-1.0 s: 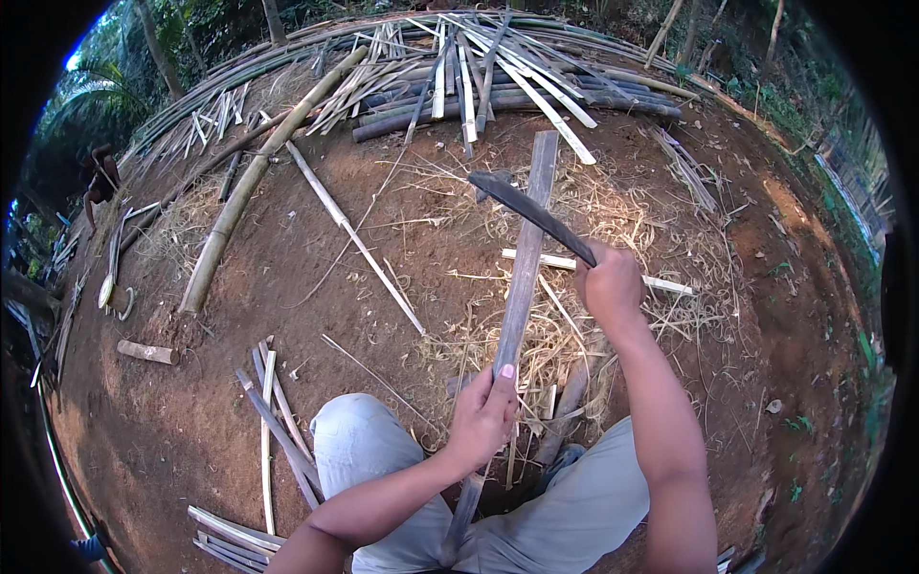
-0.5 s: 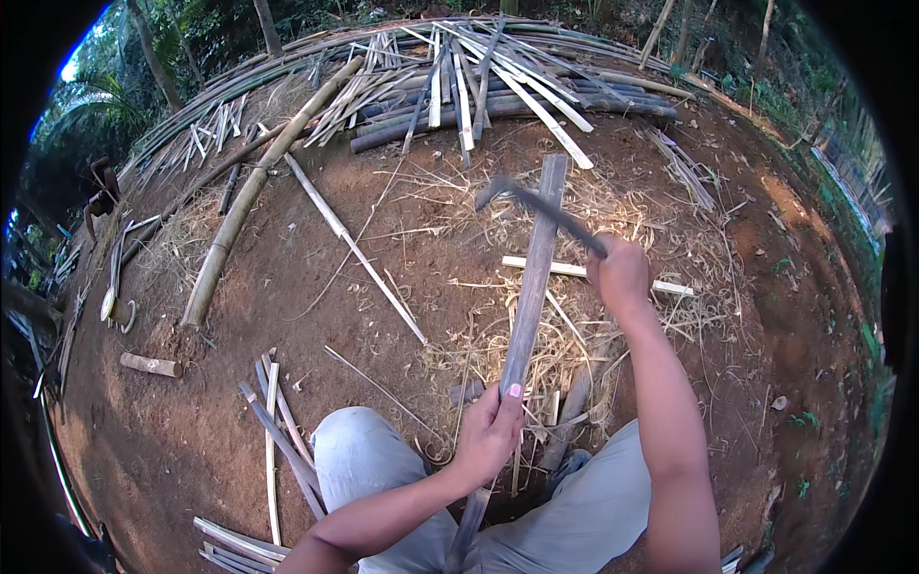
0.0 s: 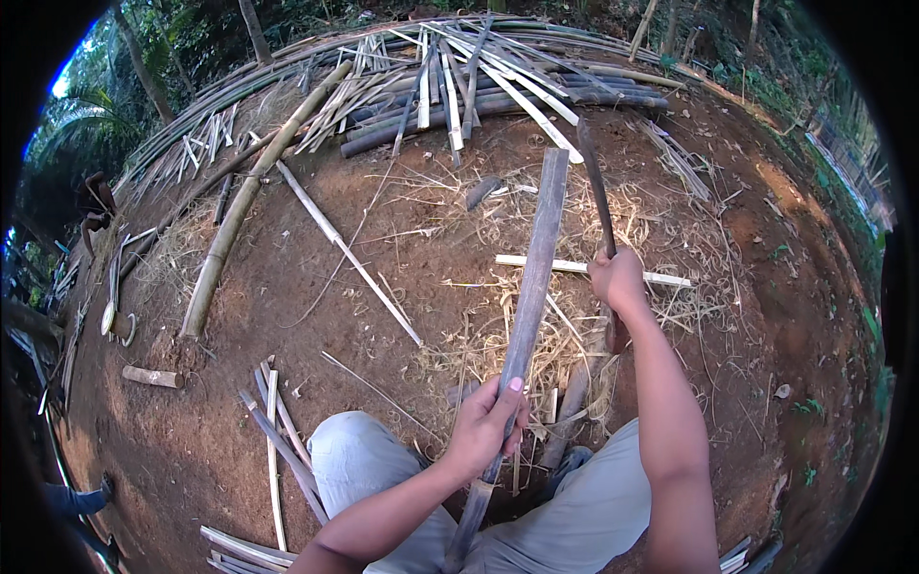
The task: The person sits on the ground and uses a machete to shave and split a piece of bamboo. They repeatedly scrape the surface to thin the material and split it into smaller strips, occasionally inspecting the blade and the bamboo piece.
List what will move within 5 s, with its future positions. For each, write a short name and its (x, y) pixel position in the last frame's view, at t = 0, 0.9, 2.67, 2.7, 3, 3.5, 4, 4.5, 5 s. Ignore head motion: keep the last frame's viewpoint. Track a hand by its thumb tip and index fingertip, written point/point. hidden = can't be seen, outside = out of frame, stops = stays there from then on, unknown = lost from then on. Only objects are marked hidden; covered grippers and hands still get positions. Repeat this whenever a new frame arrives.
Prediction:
machete with wooden handle: (606, 224) (608, 213) (550, 235) (552, 230) (564, 232) (607, 218) (470, 385) (515, 301) (645, 202)
flat bamboo slat, gray outside and pale inside: (526, 330) (522, 336) (508, 362) (508, 366) (511, 364) (502, 355) (479, 344) (486, 345) (556, 375)
left hand: (516, 381)/(521, 406) (507, 377)/(530, 393) (488, 398)/(501, 441) (489, 398)/(501, 441) (487, 407)/(498, 448) (482, 386)/(498, 417) (464, 366)/(482, 385) (471, 385)/(492, 399) (525, 421)/(535, 438)
right hand: (598, 263)/(600, 269) (585, 244)/(590, 255) (589, 245)/(587, 252) (590, 244)/(589, 250) (594, 249)/(593, 253) (617, 264)/(616, 266) (511, 374)/(515, 375) (554, 276)/(553, 283) (648, 238)/(649, 240)

